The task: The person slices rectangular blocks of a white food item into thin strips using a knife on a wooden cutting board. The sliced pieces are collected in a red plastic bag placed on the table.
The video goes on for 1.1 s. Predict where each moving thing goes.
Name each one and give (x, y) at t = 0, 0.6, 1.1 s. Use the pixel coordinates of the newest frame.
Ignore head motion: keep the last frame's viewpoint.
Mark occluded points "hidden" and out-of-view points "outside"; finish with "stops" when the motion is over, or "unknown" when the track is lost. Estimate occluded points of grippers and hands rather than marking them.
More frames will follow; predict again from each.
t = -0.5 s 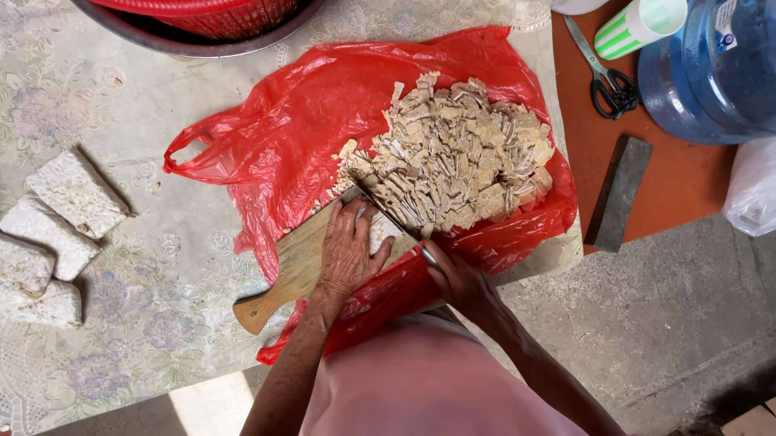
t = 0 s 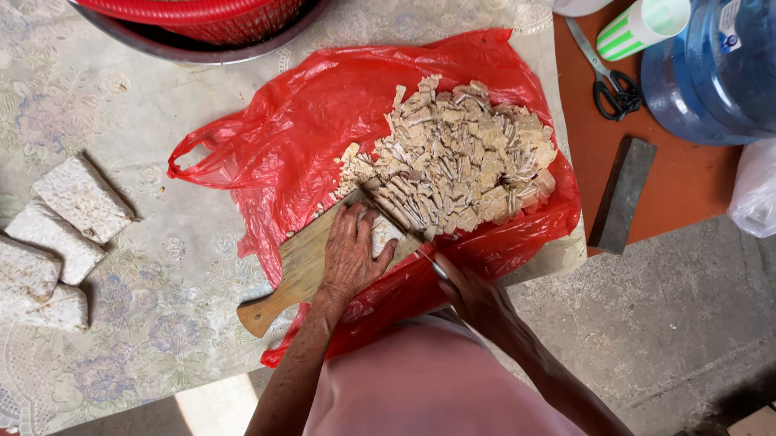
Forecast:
kitchen knife with metal handle: (406, 231) (416, 247) (409, 226)

